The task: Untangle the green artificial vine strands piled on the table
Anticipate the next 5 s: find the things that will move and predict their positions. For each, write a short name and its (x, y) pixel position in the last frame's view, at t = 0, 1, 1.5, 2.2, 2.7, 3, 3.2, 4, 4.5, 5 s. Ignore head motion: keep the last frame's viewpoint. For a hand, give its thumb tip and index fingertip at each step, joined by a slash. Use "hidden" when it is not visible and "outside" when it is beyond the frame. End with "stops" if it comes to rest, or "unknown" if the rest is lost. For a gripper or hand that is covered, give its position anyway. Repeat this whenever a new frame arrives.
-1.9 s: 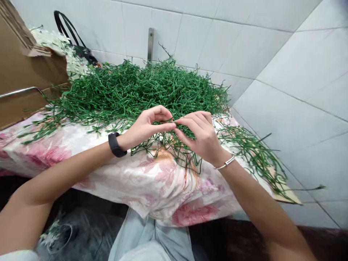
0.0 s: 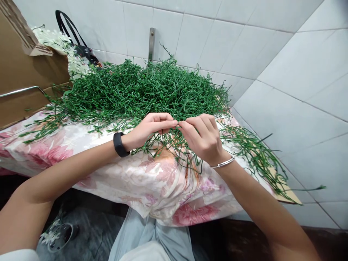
branched green artificial vine sprig: (169, 138) (170, 141) (169, 139) (168, 139) (168, 139) (168, 140) (168, 140) (171, 142) (168, 129) (167, 134)
left hand: (178, 123)/(171, 130) (178, 132)/(177, 127) (177, 124)/(175, 122) (177, 124)/(174, 122) (177, 124)/(175, 121) (177, 126)/(173, 129) (177, 127)/(171, 131) (180, 130)/(175, 128) (163, 104)/(170, 111) (175, 123)/(174, 114)
right hand: (182, 130)/(177, 127) (183, 126)/(198, 145) (181, 130)/(181, 129) (179, 131)/(178, 123) (182, 130)/(181, 121) (183, 132)/(177, 126) (183, 131)/(179, 124) (180, 131)/(180, 153) (192, 115)/(190, 114) (191, 121)/(187, 116)

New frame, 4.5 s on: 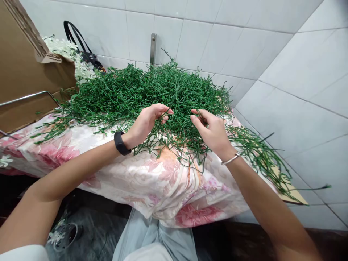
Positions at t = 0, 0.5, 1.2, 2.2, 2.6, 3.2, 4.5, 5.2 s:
branched green artificial vine sprig: (170, 129) (169, 134) (171, 141) (169, 143) (173, 139) (171, 136) (170, 136) (170, 132)
left hand: (165, 106)/(171, 112) (177, 123)/(175, 114) (179, 131)/(176, 125) (182, 129)/(176, 134) (182, 128)/(177, 128) (180, 123)/(175, 124) (183, 123)/(174, 125) (177, 118)/(173, 121)
right hand: (193, 116)/(191, 115) (192, 121)/(188, 117) (183, 128)/(180, 132) (182, 135)/(177, 134) (181, 129)/(185, 136) (179, 130)/(179, 129) (177, 131)/(179, 128) (189, 119)/(185, 124)

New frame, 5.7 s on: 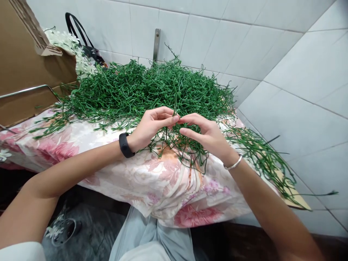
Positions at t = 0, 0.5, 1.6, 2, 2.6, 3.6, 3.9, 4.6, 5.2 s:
branched green artificial vine sprig: (171, 130) (173, 134) (174, 133) (173, 131) (173, 123) (169, 130) (168, 130) (166, 129) (171, 131)
left hand: (181, 119)/(177, 119) (185, 134)/(179, 122) (183, 131)/(178, 128) (181, 126)/(174, 124) (181, 126)/(176, 120) (182, 122)/(175, 121) (180, 121)/(173, 122) (178, 121)/(170, 120) (180, 123)/(171, 123)
right hand: (183, 130)/(178, 123) (181, 133)/(184, 130) (185, 126)/(187, 129) (182, 134)/(180, 128) (197, 116)/(192, 119) (180, 129)/(188, 124) (178, 129)/(187, 122) (184, 123)/(181, 128) (184, 121)/(187, 133)

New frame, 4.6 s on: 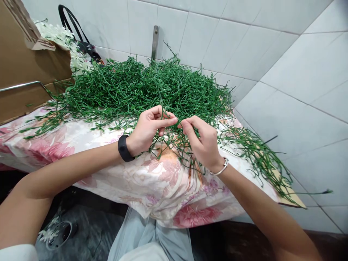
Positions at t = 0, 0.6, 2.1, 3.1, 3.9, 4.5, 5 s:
branched green artificial vine sprig: (166, 129) (172, 131) (172, 132) (177, 128) (184, 131) (196, 59) (188, 22)
left hand: (179, 121)/(170, 120) (180, 123)/(171, 123) (183, 123)/(173, 121) (174, 108)/(175, 112) unknown
right hand: (184, 123)/(181, 129) (184, 121)/(187, 134) (185, 124)/(189, 138) (214, 107)/(203, 111) (185, 115)/(182, 112) (204, 22)/(201, 34) unknown

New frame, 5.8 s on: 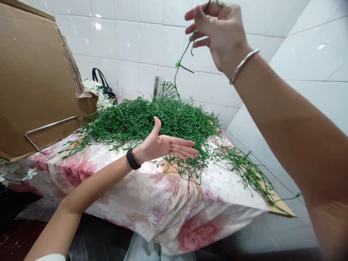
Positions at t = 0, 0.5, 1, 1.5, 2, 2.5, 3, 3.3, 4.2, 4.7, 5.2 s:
branched green artificial vine sprig: (176, 75) (153, 79) (152, 91) (171, 131) (173, 152) (174, 156) (173, 157) (173, 156) (173, 156) (177, 149) (169, 153)
left hand: (161, 115)/(195, 148) (146, 82)/(166, 89) (153, 83)/(149, 73) (175, 121)/(185, 112) (181, 146)/(179, 140) (179, 147)/(178, 146) (180, 149)/(179, 148) (179, 146)/(177, 149) (180, 147)/(178, 150) (178, 143)/(175, 141) (174, 144)/(179, 139)
right hand: (190, 5)/(188, 18) (175, 145)/(166, 145) (188, 150)/(163, 147) (192, 129)/(189, 113) (183, 140)/(183, 137) (184, 148)/(177, 145) (183, 147)/(182, 146) (187, 148)/(180, 146) (183, 148)/(182, 147) (189, 138)/(193, 146) (185, 143)/(184, 141)

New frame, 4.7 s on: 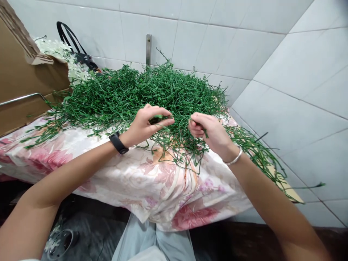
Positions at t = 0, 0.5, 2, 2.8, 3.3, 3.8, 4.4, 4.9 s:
branched green artificial vine sprig: (173, 132) (163, 137) (163, 139) (166, 139) (166, 138) (163, 139) (166, 138) (167, 140)
left hand: (174, 123)/(171, 121) (169, 125)/(175, 118) (176, 124)/(173, 130) (175, 122)/(174, 125) (175, 122)/(173, 125) (175, 123)/(171, 128) (177, 123)/(175, 127) (177, 125)/(175, 126)
right hand: (189, 116)/(195, 126) (184, 123)/(182, 120) (180, 129)/(177, 125) (180, 121)/(180, 130) (185, 118)/(181, 123) (178, 137)/(168, 129) (180, 123)/(179, 124) (180, 121)/(184, 121)

